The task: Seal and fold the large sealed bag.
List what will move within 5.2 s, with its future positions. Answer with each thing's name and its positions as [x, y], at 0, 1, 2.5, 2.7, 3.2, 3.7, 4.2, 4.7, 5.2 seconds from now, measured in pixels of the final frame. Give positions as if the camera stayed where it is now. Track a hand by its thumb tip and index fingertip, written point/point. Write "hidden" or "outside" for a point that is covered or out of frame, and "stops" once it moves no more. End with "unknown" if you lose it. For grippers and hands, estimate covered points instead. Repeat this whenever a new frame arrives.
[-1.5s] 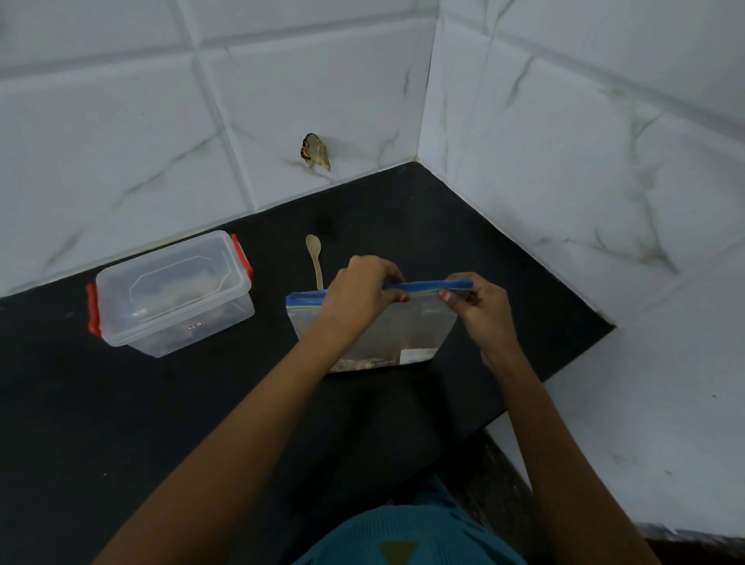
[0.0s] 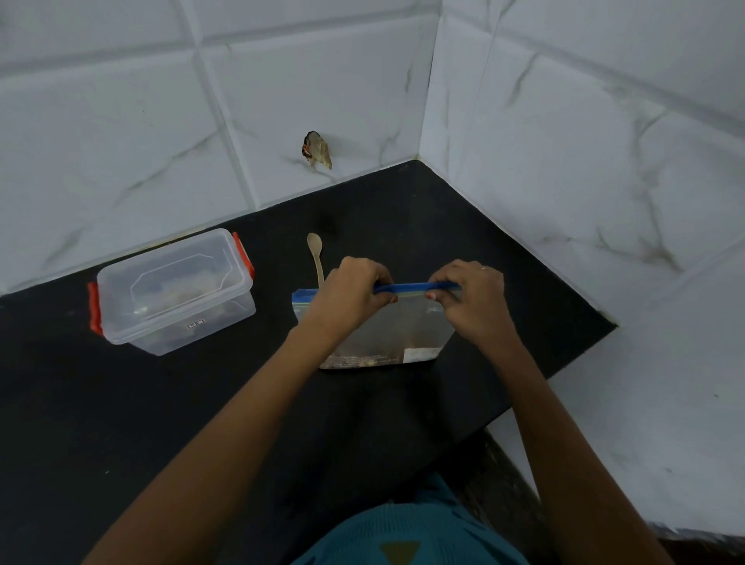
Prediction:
left hand: [395, 291]/[394, 277] [385, 289]/[385, 280] [343, 297]/[343, 284] [338, 303]/[337, 274] [321, 305]/[322, 298] [324, 303]/[326, 290] [323, 299]/[322, 273] [332, 297]/[331, 280] [333, 295]/[327, 260]
right hand: [428, 288]/[427, 276] [396, 291]/[391, 273] [358, 293]/[355, 278] [361, 290]/[357, 285] [344, 303]/[339, 263] [334, 294]/[331, 287] [359, 287]/[354, 280] [357, 294]/[352, 279] [396, 287]/[396, 281]

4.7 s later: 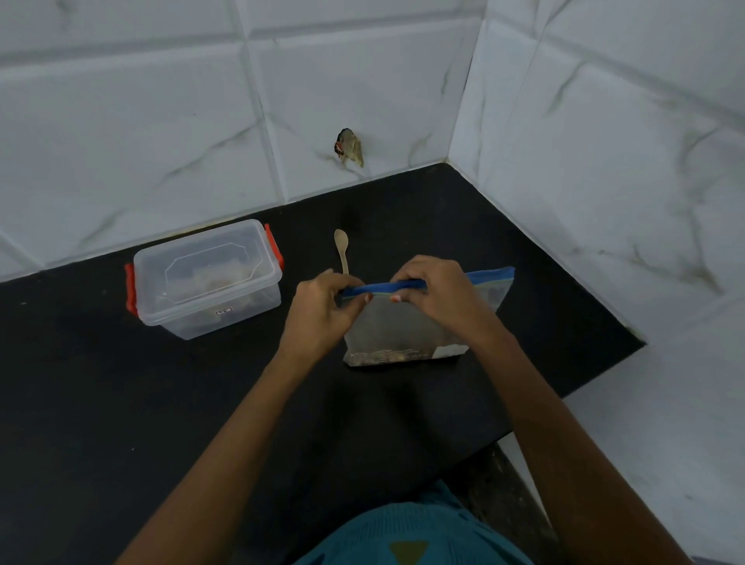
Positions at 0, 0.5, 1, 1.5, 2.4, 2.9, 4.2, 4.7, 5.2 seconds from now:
clear zip bag with blue seal: [410, 322] [413, 318] [410, 319] [411, 321] [414, 319] [414, 321] [412, 342] stops
left hand: [366, 294]/[365, 277] [367, 292]/[362, 257] [390, 281]/[394, 268] [392, 280]/[394, 264] [379, 284]/[385, 273] [381, 286]/[387, 276] [404, 309]/[404, 303] [406, 343]/[402, 315] [396, 320]/[402, 309]
right hand: [391, 293]/[386, 277] [428, 288]/[428, 282] [429, 293]/[422, 272] [449, 286]/[447, 273] [493, 289]/[490, 272] [498, 292]/[489, 252] [427, 308]/[420, 305] [428, 338]/[423, 319] [434, 323]/[430, 319]

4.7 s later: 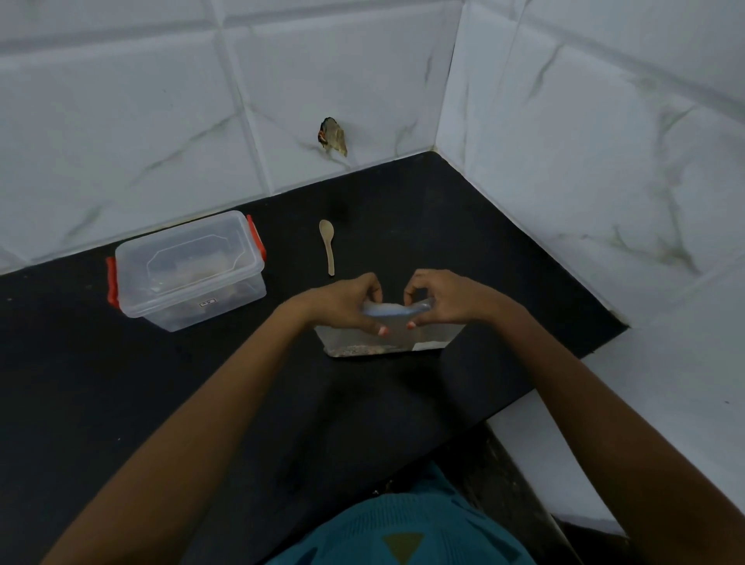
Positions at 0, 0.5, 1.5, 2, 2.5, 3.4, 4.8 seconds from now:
clear zip bag with blue seal: [390, 331] [392, 334] [395, 345] [392, 348] [394, 353] [390, 355] [383, 225]
left hand: [385, 329]/[382, 302] [375, 307]/[382, 296] [375, 335]/[382, 313] [364, 331]/[369, 329] [369, 353]/[379, 332] [351, 349]/[344, 342] [362, 189]/[352, 200]
right hand: [406, 324]/[402, 306] [413, 309]/[410, 305] [415, 334]/[414, 325] [413, 329]/[410, 329] [414, 355]/[408, 340] [417, 339]/[424, 324] [410, 228]/[406, 234]

